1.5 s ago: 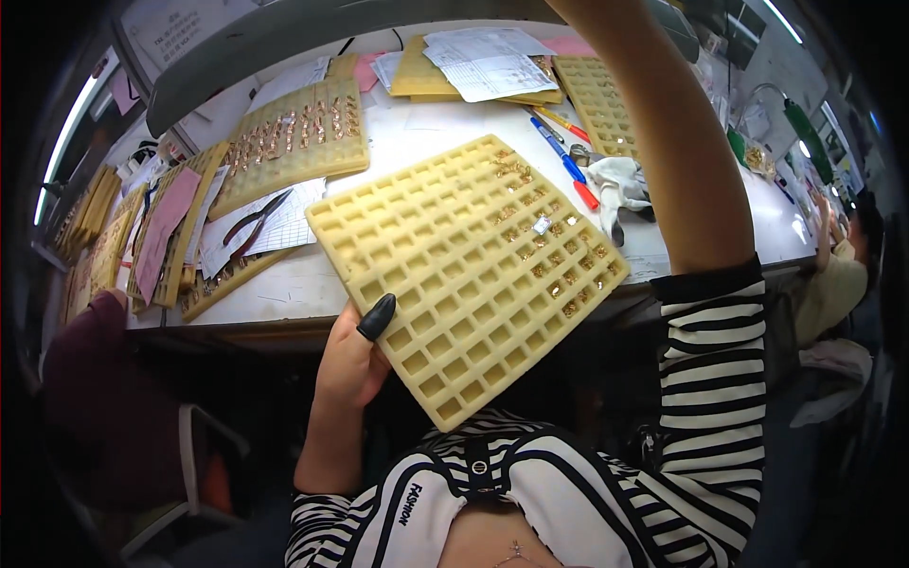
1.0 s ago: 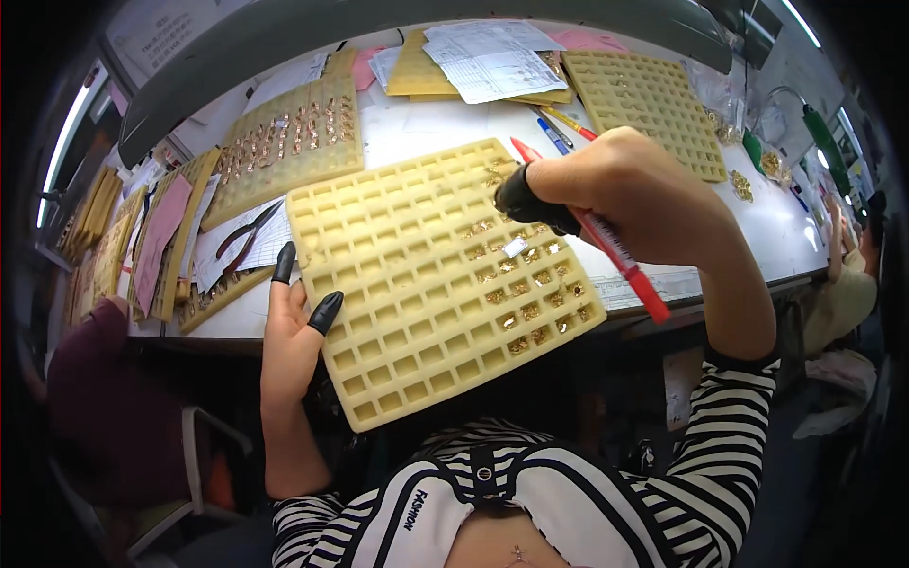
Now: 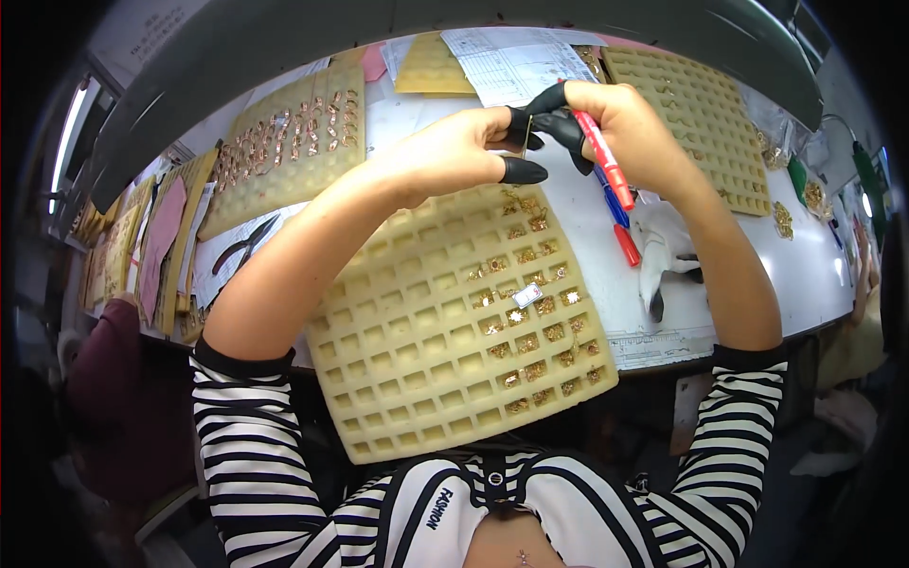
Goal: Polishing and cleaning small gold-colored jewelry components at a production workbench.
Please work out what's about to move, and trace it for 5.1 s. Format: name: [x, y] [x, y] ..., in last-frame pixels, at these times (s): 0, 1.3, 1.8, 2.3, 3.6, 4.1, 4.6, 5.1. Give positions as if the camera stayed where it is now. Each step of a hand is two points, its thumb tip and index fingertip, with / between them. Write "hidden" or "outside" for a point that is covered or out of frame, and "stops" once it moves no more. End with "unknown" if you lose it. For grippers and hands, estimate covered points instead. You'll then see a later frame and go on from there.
red marker pen: [598, 146] [563, 246] [589, 196] [559, 222] [573, 211] [566, 254] [651, 175] [656, 163]
gold chain necklace: [527, 136] [493, 219] [518, 205] [517, 197] hidden hidden hidden hidden
left hand: [532, 170]/[536, 139] [461, 211]/[467, 202] [431, 236]/[448, 222] [449, 193]/[461, 188] [433, 204]/[446, 195] unknown
right hand: [559, 131]/[543, 119] [526, 226]/[523, 221] [583, 175]/[570, 171] [558, 190]/[558, 192] [556, 192]/[550, 188] [572, 220]/[573, 220] [565, 143]/[554, 133] [574, 137]/[567, 137]

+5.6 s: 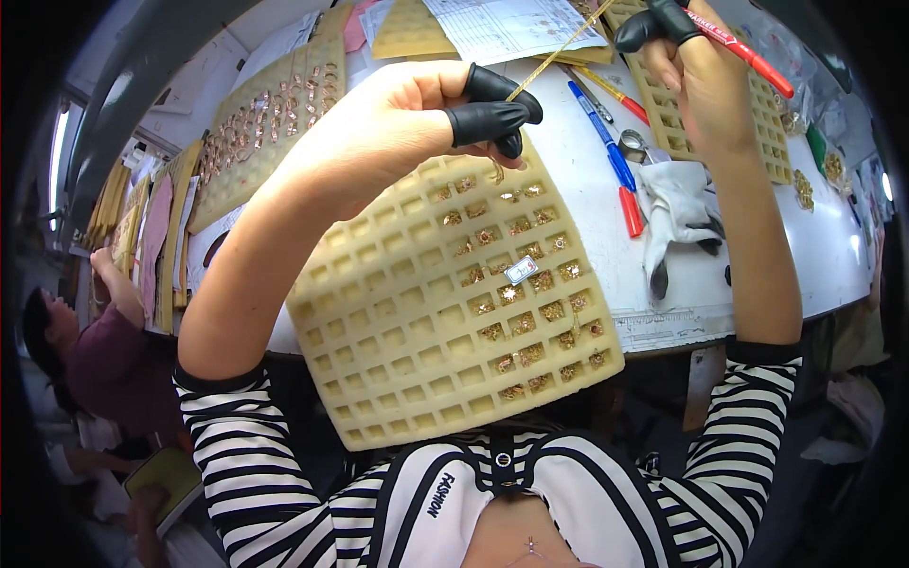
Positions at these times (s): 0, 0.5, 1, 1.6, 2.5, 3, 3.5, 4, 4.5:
yellow compartment tray with gold jewelry and white tag: [452, 284] [452, 284] [452, 284] [450, 281] [395, 302] [413, 299] [411, 298] [405, 275] [415, 271]
red marker pen: [731, 43] [641, 98] [575, 181] [612, 188] [603, 242] [618, 272] [683, 197] [722, 203] [702, 222]
stained white polishing glove: [676, 210] [676, 210] [676, 210] [676, 210] [676, 210] [676, 210] [688, 171] [703, 162] [681, 209]
gold chain necklace: [537, 74] [498, 131] [496, 147] hidden hidden hidden hidden hidden hidden
left hand: [514, 123]/[521, 121] [452, 119]/[469, 116] [469, 126]/[486, 119] [262, 266]/[272, 235] [397, 347]/[413, 317] [387, 354]/[396, 324] [403, 356]/[407, 319] [388, 331]/[403, 291] [400, 369]/[375, 333]
right hand: outside/[650, 7] [571, 64]/[563, 59] [572, 154]/[562, 150] [586, 165]/[558, 156] [603, 231]/[610, 220] [604, 260]/[585, 243] [677, 194]/[682, 177] [716, 185]/[725, 166] [705, 211]/[704, 188]

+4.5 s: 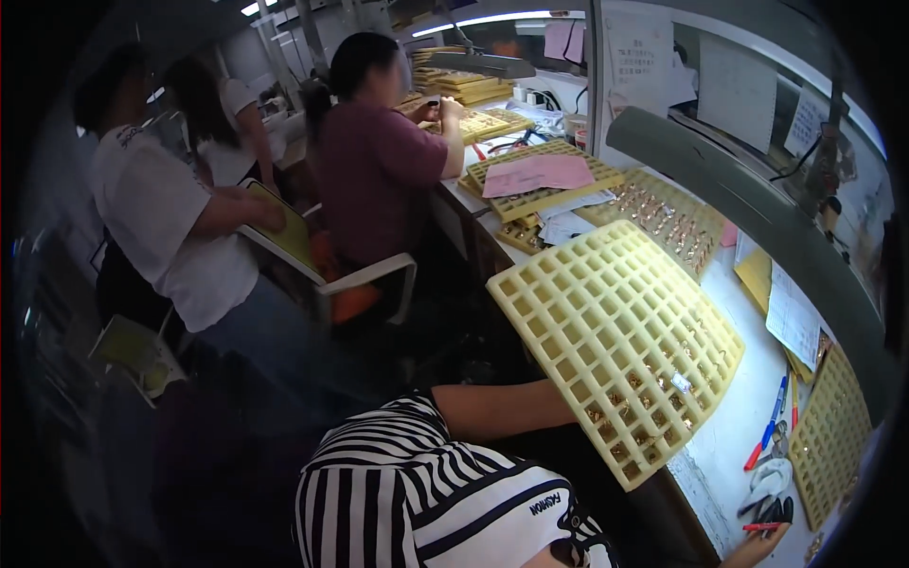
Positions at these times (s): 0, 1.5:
yellow compartment tray with gold jewelry and white tag: [619, 341] [505, 206]
red marker pen: [763, 527] [710, 545]
stained white polishing glove: [768, 486] [737, 519]
left hand: [544, 365]/[560, 337] [521, 178]/[515, 179]
right hand: [773, 519]/[789, 499] [715, 548]/[723, 545]

